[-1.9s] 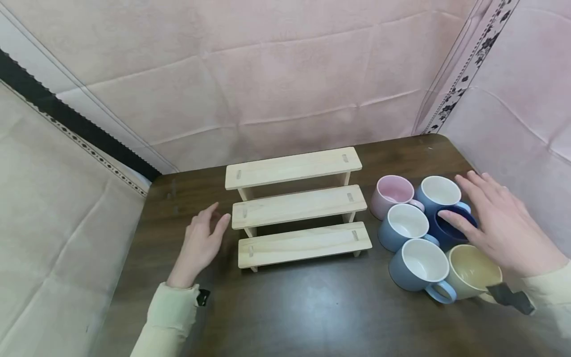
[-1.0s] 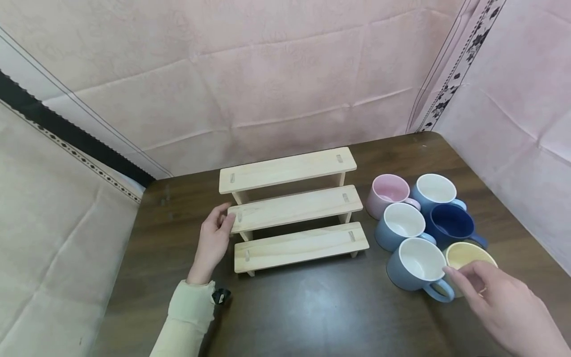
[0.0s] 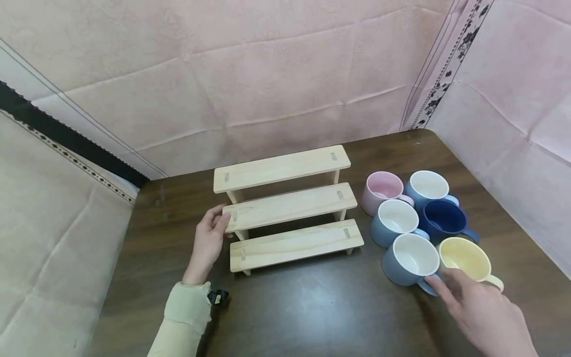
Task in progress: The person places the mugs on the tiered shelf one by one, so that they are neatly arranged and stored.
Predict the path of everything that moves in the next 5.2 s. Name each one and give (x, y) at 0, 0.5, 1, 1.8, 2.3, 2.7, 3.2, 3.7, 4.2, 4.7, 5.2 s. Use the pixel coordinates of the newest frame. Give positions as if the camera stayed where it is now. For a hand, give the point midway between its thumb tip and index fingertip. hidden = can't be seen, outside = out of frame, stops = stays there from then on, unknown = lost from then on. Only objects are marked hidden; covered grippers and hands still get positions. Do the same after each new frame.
light blue mug: (410, 261) (408, 261) (408, 261) (404, 263) (407, 261) (407, 252) (394, 233) (366, 199) (335, 174) (304, 160) (287, 156)
right hand: (430, 276) (421, 289) (423, 287) (425, 284) (433, 279) (435, 267) (424, 245) (395, 208) (359, 179) (323, 162) (306, 158)

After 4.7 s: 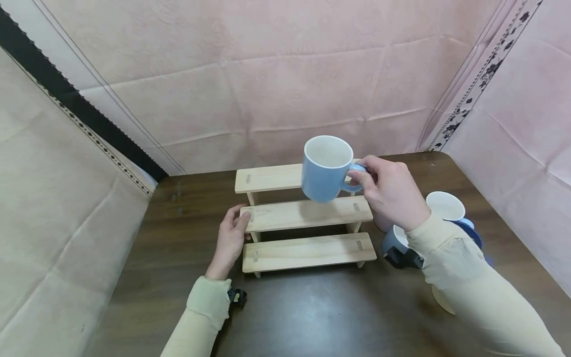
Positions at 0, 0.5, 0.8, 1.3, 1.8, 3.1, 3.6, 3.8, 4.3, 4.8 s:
light blue mug: (327, 169) (309, 164) (303, 159) (297, 156) (289, 156) (280, 156) stops
right hand: (347, 172) (330, 167) (322, 162) (316, 158) (309, 157) (306, 165) (349, 182) (370, 188) (429, 207) (475, 242)

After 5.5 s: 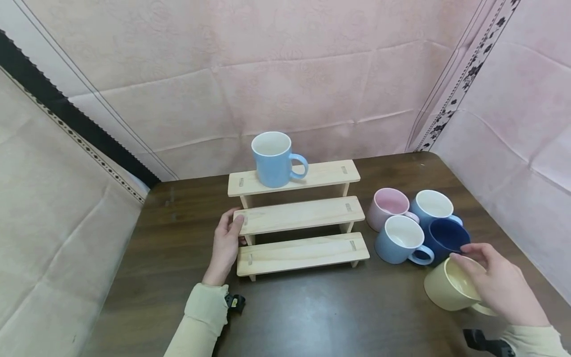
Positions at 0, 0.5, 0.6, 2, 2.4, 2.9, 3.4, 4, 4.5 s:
yellow mug: (455, 284) (455, 284) (455, 284) (455, 284) (469, 282) (470, 287) (487, 285) (491, 268) (468, 240)
right hand: (456, 253) (456, 257) (458, 257) (487, 300) (488, 303) (493, 302) (513, 296) (517, 280) (504, 250)

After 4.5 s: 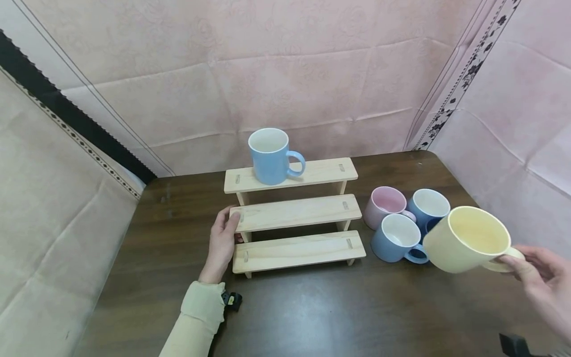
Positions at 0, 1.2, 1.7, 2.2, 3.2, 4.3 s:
yellow mug: (466, 240) (373, 176) (356, 167) (343, 155) (320, 151) (320, 151)
right hand: (500, 250) (396, 183) (377, 172) (361, 159) (338, 151) (339, 156)

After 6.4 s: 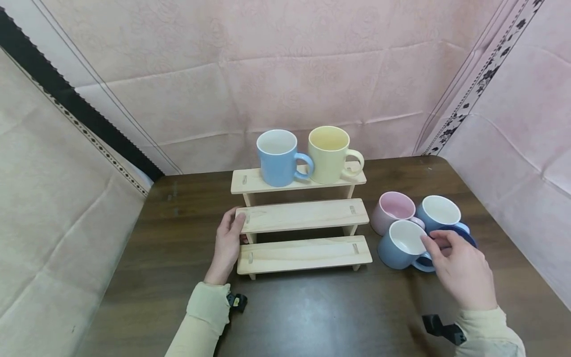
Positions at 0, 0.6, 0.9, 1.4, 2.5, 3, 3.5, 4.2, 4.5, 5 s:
light blue mug: (403, 245) (403, 245) (403, 245) (403, 245) (403, 245) (403, 246) (403, 249) (401, 249) (403, 242) (394, 234)
right hand: (424, 235) (420, 240) (420, 243) (417, 247) (423, 253) (424, 260) (420, 265) (420, 260) (423, 254) (419, 246)

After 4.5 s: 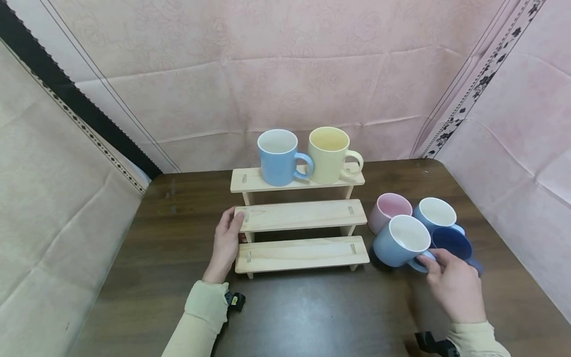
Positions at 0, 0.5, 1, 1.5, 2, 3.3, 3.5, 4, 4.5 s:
light blue mug: (401, 241) (396, 233) (385, 231) (383, 230) (353, 215) (298, 207) (294, 207) (284, 207) (282, 205)
right hand: (420, 255) (416, 247) (407, 241) (405, 239) (376, 222) (316, 208) (312, 208) (303, 208) (300, 207)

